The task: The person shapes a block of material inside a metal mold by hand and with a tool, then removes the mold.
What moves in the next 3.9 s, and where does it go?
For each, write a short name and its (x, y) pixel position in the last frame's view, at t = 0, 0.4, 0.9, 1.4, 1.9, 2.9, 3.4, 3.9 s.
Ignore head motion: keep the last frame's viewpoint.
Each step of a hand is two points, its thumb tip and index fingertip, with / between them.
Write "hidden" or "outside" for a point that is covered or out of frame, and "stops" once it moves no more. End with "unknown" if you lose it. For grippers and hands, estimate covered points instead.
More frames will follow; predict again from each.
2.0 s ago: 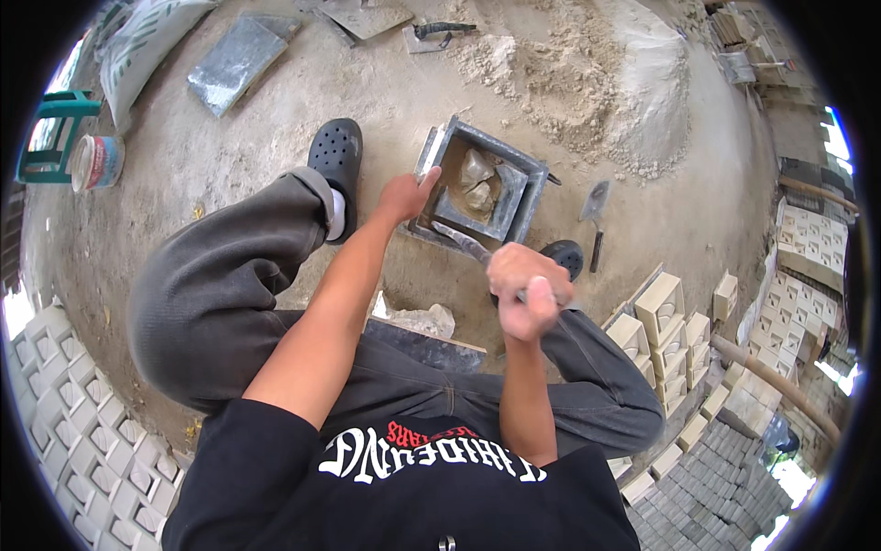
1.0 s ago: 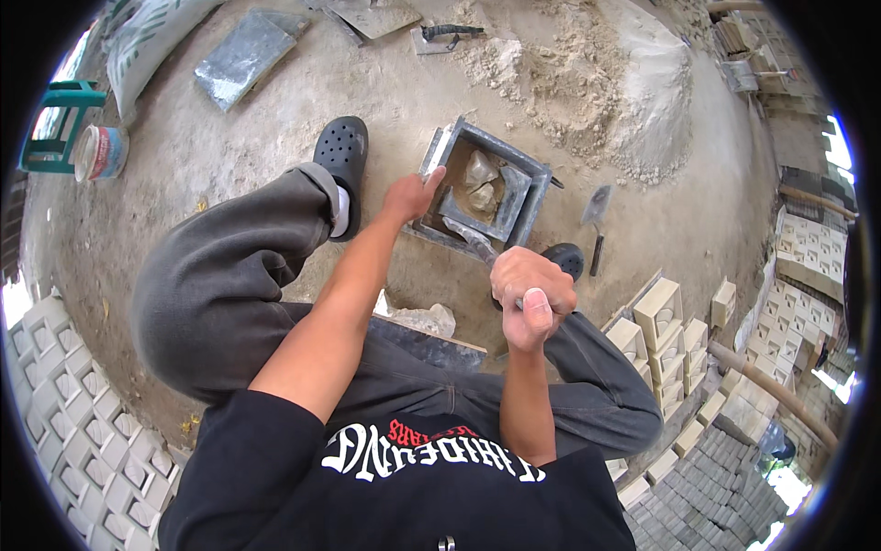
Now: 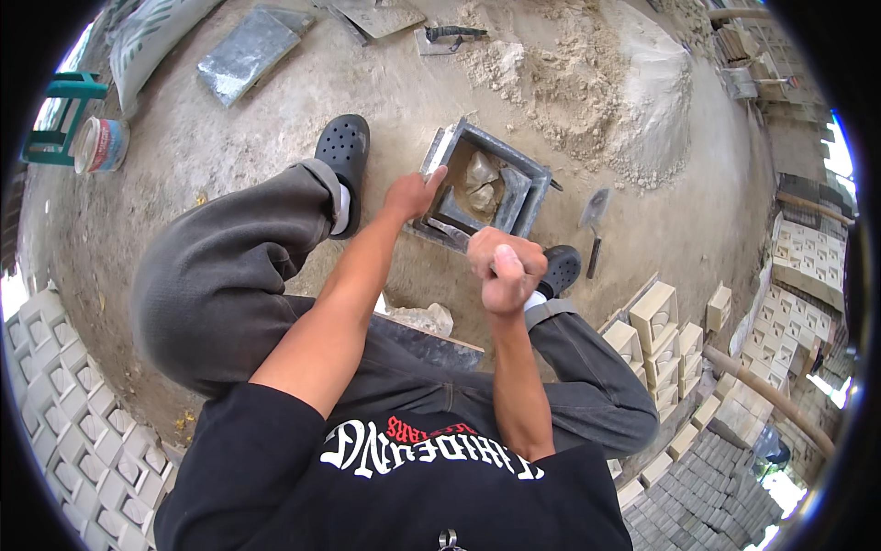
metal tamper with flat paddle head: (454, 233) (460, 237) (450, 231) (450, 227) (455, 229) (478, 240) (530, 255) (556, 269)
left hand: (445, 173)/(419, 195) (442, 165)/(418, 189) (440, 166)/(416, 190) (443, 167)/(417, 194) (441, 168)/(415, 192) (439, 167)/(414, 189) (436, 167)/(416, 189) (427, 166)/(398, 184)
right hand: (499, 251)/(491, 272) (519, 250)/(498, 269) (496, 254)/(482, 272) (502, 238)/(488, 261) (499, 246)/(485, 268) (526, 250)/(513, 275) (579, 276)/(559, 297) (589, 286)/(565, 306)

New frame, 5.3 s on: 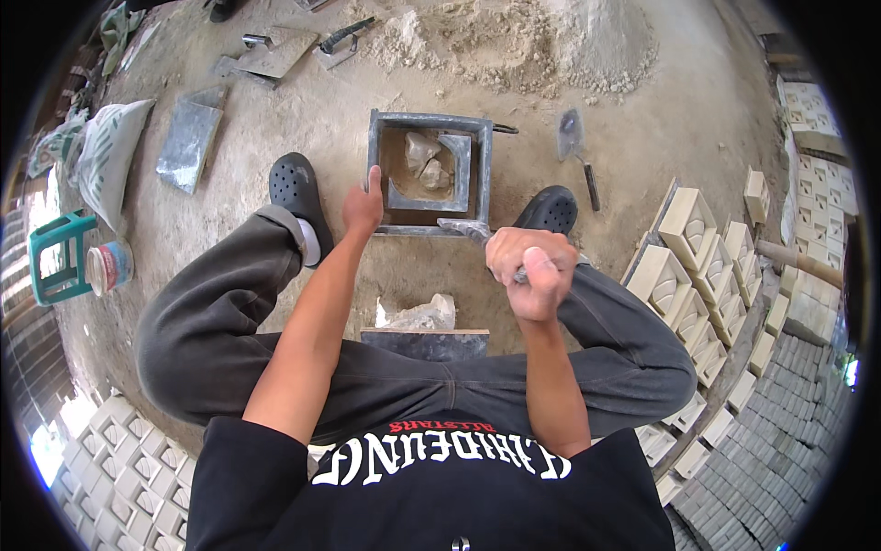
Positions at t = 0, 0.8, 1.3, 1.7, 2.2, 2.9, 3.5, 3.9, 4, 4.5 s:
metal tamper with flat paddle head: (472, 229) (470, 224) (505, 239) (504, 235) (465, 223) (425, 231) (418, 232) (423, 230) (430, 233) (429, 237)
left hand: (378, 170)/(368, 195) (371, 169)/(360, 197) (359, 169)/(352, 195) (367, 166)/(356, 194) (383, 166)/(374, 197) stops
right hand: (521, 251)/(508, 275) (441, 268)/(455, 277) (431, 292)/(454, 300) (471, 284)/(492, 294) (507, 246)/(504, 267) (476, 243)/(477, 271) (472, 234)/(467, 263) (480, 260)/(484, 274) (487, 262)/(491, 277) (474, 272)/(477, 285)

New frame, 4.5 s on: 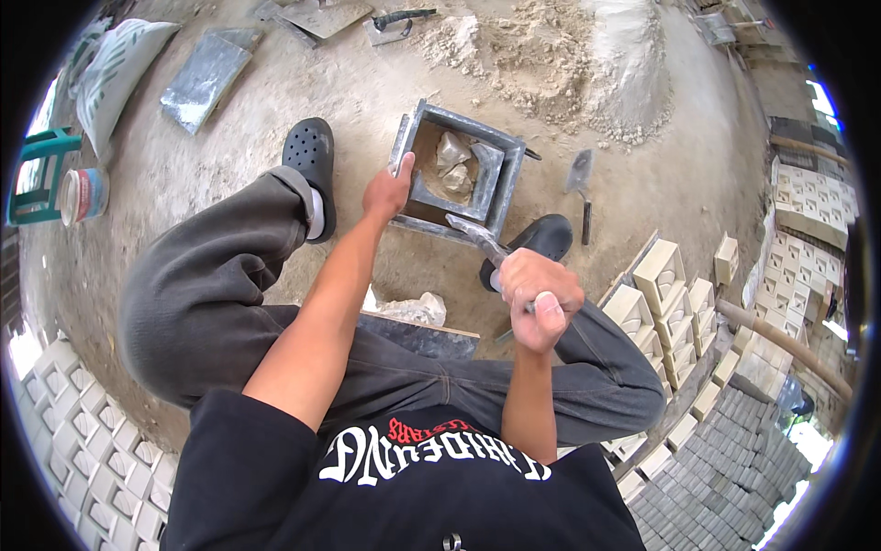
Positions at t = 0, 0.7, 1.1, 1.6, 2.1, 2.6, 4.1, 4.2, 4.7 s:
metal tamper with flat paddle head: (483, 240) (463, 229) (467, 232) (475, 237) (477, 238) (458, 226) (489, 241) (485, 237) (503, 246)
right hand: (526, 281)/(515, 293) (513, 265)/(503, 279) (502, 275)/(494, 289) (535, 256)/(519, 276) (526, 277)/(512, 289) (506, 256)/(500, 271) (557, 260)/(535, 283) (557, 263)/(535, 284) (567, 275)/(546, 294)

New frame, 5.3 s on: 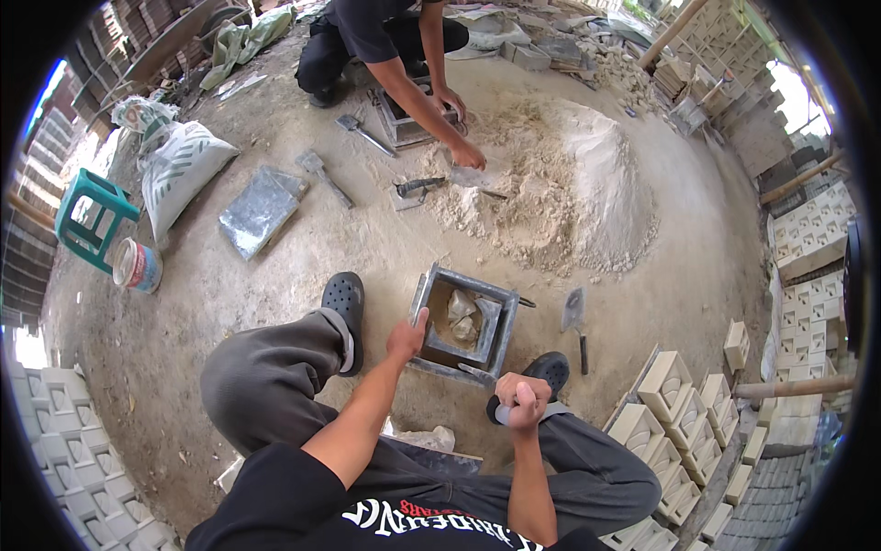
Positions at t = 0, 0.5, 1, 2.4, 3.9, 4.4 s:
metal tamper with flat paddle head: (480, 376) (480, 376) (464, 372) (445, 370) (458, 377) (485, 383)
right hand: (521, 386)/(508, 404) (521, 387)/(511, 403) (500, 389)/(494, 404) (481, 383)/(474, 400) (516, 385)/(493, 399) (551, 395)/(520, 406)

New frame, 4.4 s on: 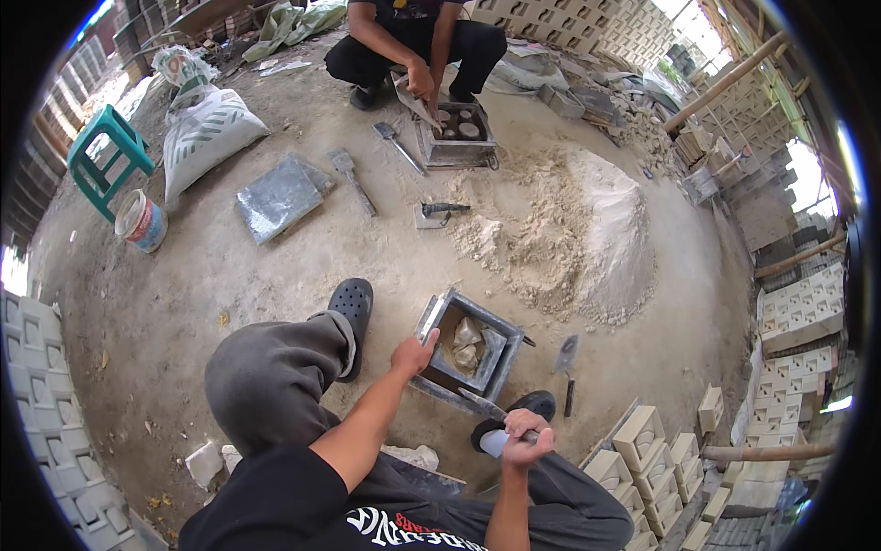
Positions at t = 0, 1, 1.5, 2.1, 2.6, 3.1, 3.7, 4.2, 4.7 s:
metal tamper with flat paddle head: (489, 409) (477, 399) (469, 400) (460, 385) (484, 401) (590, 408) (536, 420) (537, 411) (547, 399)
right hand: (551, 427)/(518, 434) (516, 407)/(494, 417) (505, 399)/(484, 412) (483, 394)/(467, 405) (548, 413)/(516, 424) (664, 417)/(642, 423) (564, 482)/(564, 471) (551, 464)/(544, 468) (502, 351)/(498, 359)

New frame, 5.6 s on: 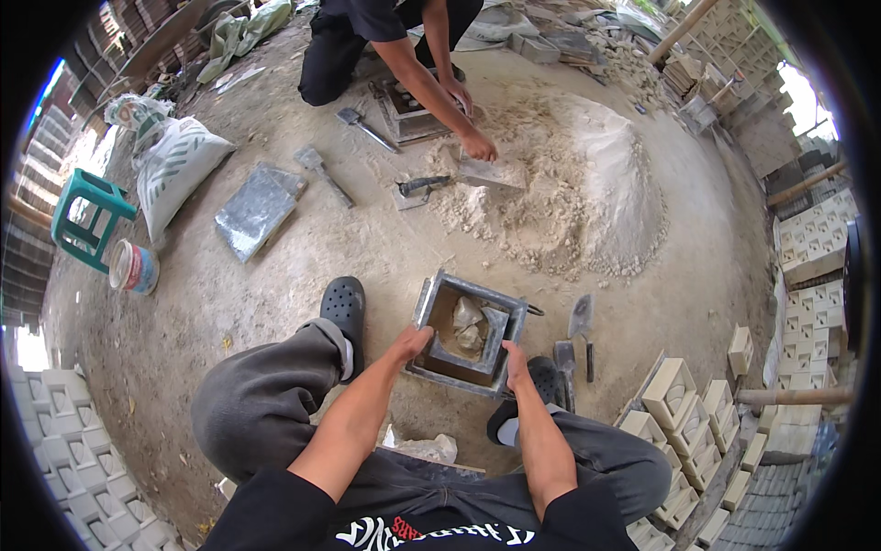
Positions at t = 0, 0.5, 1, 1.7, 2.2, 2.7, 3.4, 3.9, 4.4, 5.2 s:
metal tamper with flat paddle head: (566, 368) (566, 368) (566, 368) (566, 368) (564, 369) (566, 366) (565, 365) (570, 347) (557, 345) (557, 345)
narrow green-handled scraper: (550, 389) (550, 389) (550, 389) (550, 389) (550, 389) (550, 389) (550, 389) (550, 389) (552, 386) (610, 359)
left hand: (430, 331)/(423, 341) (422, 338)/(419, 338) (418, 335)/(414, 341) (418, 328)/(403, 337) (416, 324)/(398, 336) (419, 322)/(395, 333) (415, 320)/(396, 336) (417, 320)/(397, 336) (417, 321)/(397, 335) (421, 320)/(402, 329)
right hand: (504, 341)/(497, 341) (499, 344)/(494, 345) (496, 344)/(489, 345) (556, 385)/(555, 392) (549, 400)/(547, 401) (553, 396)/(552, 398) (565, 399)/(569, 399) (573, 382)/(580, 376) (555, 393)/(562, 389) (592, 373)/(603, 367)

